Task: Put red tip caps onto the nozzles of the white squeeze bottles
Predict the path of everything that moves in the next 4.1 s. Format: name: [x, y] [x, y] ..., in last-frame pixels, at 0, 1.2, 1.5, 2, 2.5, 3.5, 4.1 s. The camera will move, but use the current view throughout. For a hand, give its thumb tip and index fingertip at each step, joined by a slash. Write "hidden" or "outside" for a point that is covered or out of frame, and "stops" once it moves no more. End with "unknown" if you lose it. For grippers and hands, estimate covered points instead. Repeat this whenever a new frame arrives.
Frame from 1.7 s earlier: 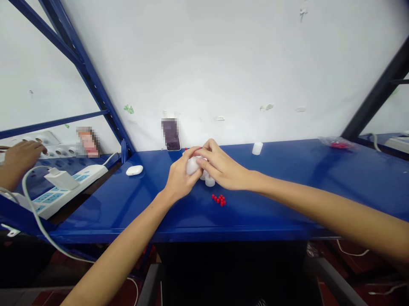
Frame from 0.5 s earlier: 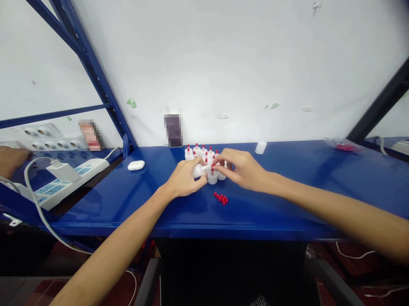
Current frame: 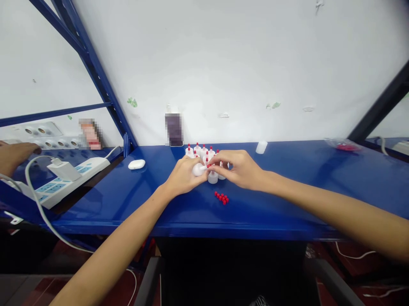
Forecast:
stack of white nozzle lids: [199, 170] [198, 169] [197, 169] [197, 172] [192, 167] [188, 161] [186, 155]
left hand: [208, 171]/[205, 170] [208, 170]/[206, 171] [206, 171]/[202, 171] [203, 172]/[204, 172] [203, 165]/[198, 166] unknown
right hand: [211, 169]/[210, 168] [210, 167]/[210, 168] [210, 168]/[210, 167] [213, 171]/[210, 173] [214, 147]/[224, 156] [192, 170]/[199, 168] [215, 187]/[218, 187]

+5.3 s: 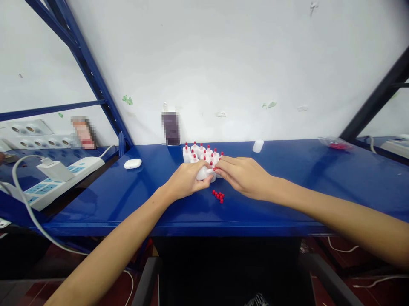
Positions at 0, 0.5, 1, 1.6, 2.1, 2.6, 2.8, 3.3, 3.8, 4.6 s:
stack of white nozzle lids: [203, 174] [201, 171] [204, 178] [205, 182] [205, 180] [208, 178] [205, 176] [207, 177] [206, 177] [207, 180]
white nozzle lid: hidden hidden hidden hidden hidden hidden [216, 167] [229, 166] [229, 170] [229, 170]
red tip cap: [215, 169] [228, 161] [229, 163] [229, 166] [229, 166] [229, 166] hidden hidden hidden hidden
red tip cap: hidden hidden hidden hidden [214, 177] [220, 166] [223, 161] [226, 162] [230, 162] [230, 162]
left hand: [210, 177]/[209, 171] [212, 178]/[212, 163] [212, 180]/[210, 179] [214, 185]/[211, 184] [213, 182]/[212, 182] [216, 184]/[215, 175] [218, 183]/[213, 164] [216, 184]/[213, 175] [216, 183]/[213, 176] [215, 183]/[216, 172]
right hand: [217, 172]/[218, 175] [228, 163]/[239, 172] [229, 168]/[236, 173] [225, 193]/[226, 193] [217, 179]/[218, 182] [218, 182]/[219, 188] [226, 171]/[232, 178] [229, 158]/[241, 158] [235, 174]/[235, 175] [219, 178]/[219, 182]

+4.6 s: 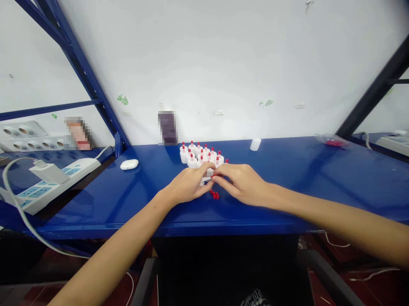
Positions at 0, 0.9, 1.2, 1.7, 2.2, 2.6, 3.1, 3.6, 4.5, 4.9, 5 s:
stack of white nozzle lids: [256, 144] [256, 144] [256, 144] [256, 141] [249, 139] [209, 172] [203, 167] [204, 169] [206, 173] [202, 172] [203, 172]
white nozzle lid: hidden [231, 157] [227, 164] stops
left hand: [213, 182]/[214, 171] [214, 182]/[214, 177] [211, 181]/[211, 179] [211, 182]/[211, 181] [215, 181]/[213, 155] [214, 183]/[207, 148] [208, 170]/[206, 145] [210, 175]/[210, 150] [216, 181]/[215, 163] [209, 175]/[208, 165] [209, 176]/[208, 166]
right hand: [217, 178]/[217, 181] [236, 148]/[244, 154] [227, 155]/[235, 160] [255, 141]/[254, 134] [243, 151]/[240, 138] [206, 180]/[197, 167] [213, 174]/[201, 153] [216, 164]/[212, 160] [218, 170]/[207, 166] [229, 194]/[228, 188] [227, 199]/[228, 193]

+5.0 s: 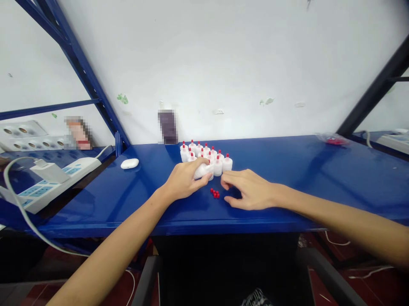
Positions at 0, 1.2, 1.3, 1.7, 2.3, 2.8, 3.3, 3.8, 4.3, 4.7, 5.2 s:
white nozzle lid: hidden hidden hidden hidden hidden hidden hidden hidden [225, 163] [226, 170] [225, 173]
red tip cap: hidden [219, 172] [218, 173] [222, 172] [227, 170] [227, 170] [227, 170] [227, 170] [227, 170] hidden hidden
red tip cap: hidden hidden hidden hidden hidden hidden [213, 167] hidden hidden hidden [225, 166]
left hand: [210, 175]/[208, 165] [213, 182]/[212, 174] [213, 182]/[212, 174] [217, 179]/[214, 165] [209, 175]/[210, 164] [210, 176]/[211, 166] [209, 177]/[212, 165] [211, 175]/[210, 161] [209, 174]/[209, 156] [208, 175]/[210, 166] [208, 176]/[210, 168]
right hand: [227, 198]/[228, 192] [221, 175]/[219, 175] [220, 175]/[220, 177] [219, 169]/[222, 176] [226, 167]/[235, 174] [222, 195]/[220, 194] [217, 169]/[214, 169] [212, 169]/[215, 177] [229, 157]/[242, 164] [227, 163]/[240, 169] [216, 197]/[222, 193]

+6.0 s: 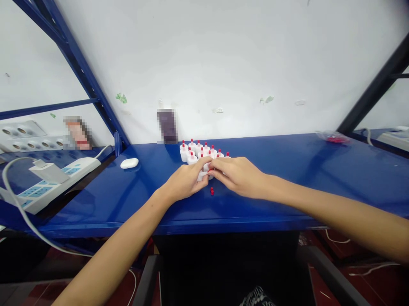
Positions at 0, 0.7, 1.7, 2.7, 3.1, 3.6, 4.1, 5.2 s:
stack of white nozzle lids: [203, 174] [199, 173] [203, 180] [194, 168] [194, 167] [192, 165] [191, 167] [191, 178]
left hand: [206, 177]/[211, 162] [209, 174]/[211, 156] [202, 179]/[199, 181] [205, 168]/[199, 167] [202, 164]/[194, 169] [196, 160]/[192, 167] [195, 161]/[191, 164] [193, 180]/[194, 181]
right hand: [211, 173]/[212, 175] [219, 160]/[224, 166] [223, 179]/[218, 174] [231, 161]/[226, 162] [227, 159]/[222, 161] [230, 161]/[225, 165] [230, 163]/[229, 167] [216, 192]/[210, 193]

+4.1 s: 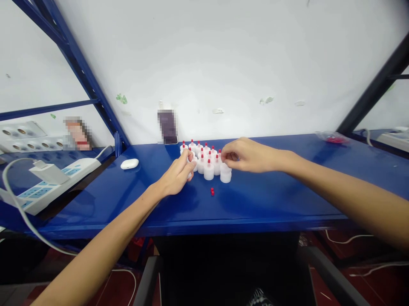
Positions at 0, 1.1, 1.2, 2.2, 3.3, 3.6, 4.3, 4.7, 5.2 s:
stack of white nozzle lids: [191, 167] [191, 179] [194, 177] [188, 171] [190, 179] [195, 178] [210, 185] [219, 189] [219, 185]
red tip cap: hidden hidden [212, 180] [193, 169] [196, 181] [200, 182] [217, 187] [228, 190] [231, 184]
left hand: [196, 162]/[191, 164] [194, 180]/[194, 182] [197, 177]/[198, 180] [183, 161]/[188, 161] [200, 181]/[197, 182] [204, 183]/[200, 177] [229, 183]/[223, 185] [224, 182]/[221, 183] [221, 190]/[221, 181]
right hand: [230, 163]/[230, 168] [217, 193]/[210, 194] [214, 184]/[209, 184] [193, 168]/[191, 173] [231, 187]/[225, 185] [230, 185]/[225, 184] [234, 189]/[231, 191] [237, 191]/[228, 191] [238, 186]/[231, 187]

